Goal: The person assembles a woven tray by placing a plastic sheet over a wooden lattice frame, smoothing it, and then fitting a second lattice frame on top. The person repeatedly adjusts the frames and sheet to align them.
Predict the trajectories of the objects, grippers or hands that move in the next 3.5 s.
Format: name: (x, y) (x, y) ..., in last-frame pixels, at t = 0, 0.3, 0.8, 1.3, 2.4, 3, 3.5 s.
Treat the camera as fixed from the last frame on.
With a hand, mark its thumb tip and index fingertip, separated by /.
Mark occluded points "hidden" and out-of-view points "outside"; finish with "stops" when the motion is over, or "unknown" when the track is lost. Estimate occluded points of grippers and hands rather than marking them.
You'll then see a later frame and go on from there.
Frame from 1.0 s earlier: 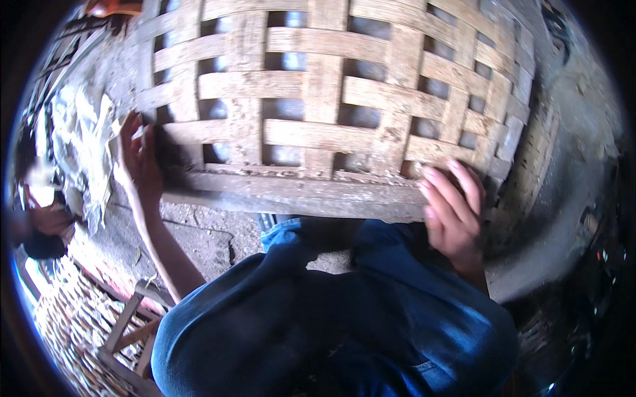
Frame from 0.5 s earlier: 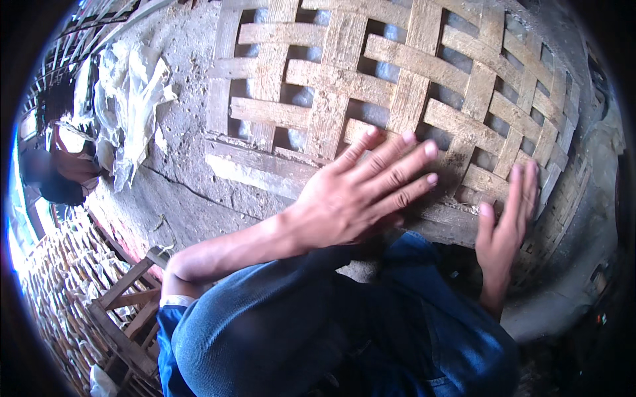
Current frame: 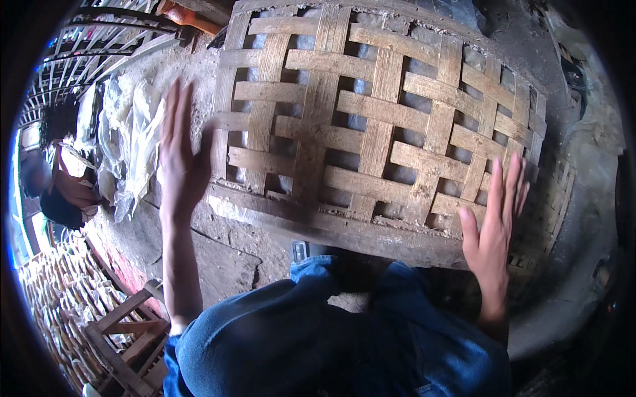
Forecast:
left hand: (214, 122)/(192, 81) (376, 153)/(378, 98) (407, 150)/(414, 93) (319, 79)/(305, 25) (381, 112)/(373, 58) (373, 110)/(365, 55) (362, 119)/(348, 60)
right hand: (462, 205)/(498, 157) (445, 169)/(469, 122) (414, 142)/(437, 88) (510, 103)/(536, 72) (469, 147)/(502, 111) (553, 191)/(563, 187) (556, 147)/(565, 144)

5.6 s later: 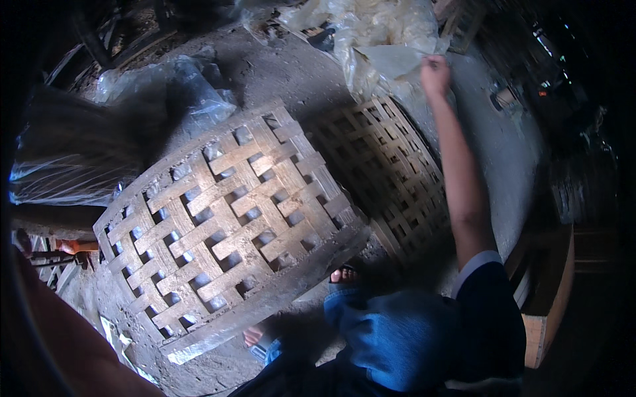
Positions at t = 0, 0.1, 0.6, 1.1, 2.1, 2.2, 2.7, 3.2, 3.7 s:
translucent plastic sheet: (396, 66) (408, 61) (392, 61) (314, 71) (367, 92) (373, 63) (195, 57) (136, 115) (201, 245)
right hand: (421, 58)/(426, 57) (447, 40)/(451, 40) outside outside (399, 52)/(399, 44) (416, 20)/(416, 12) outside (260, 48)/(237, 31) (307, 258)/(295, 256)

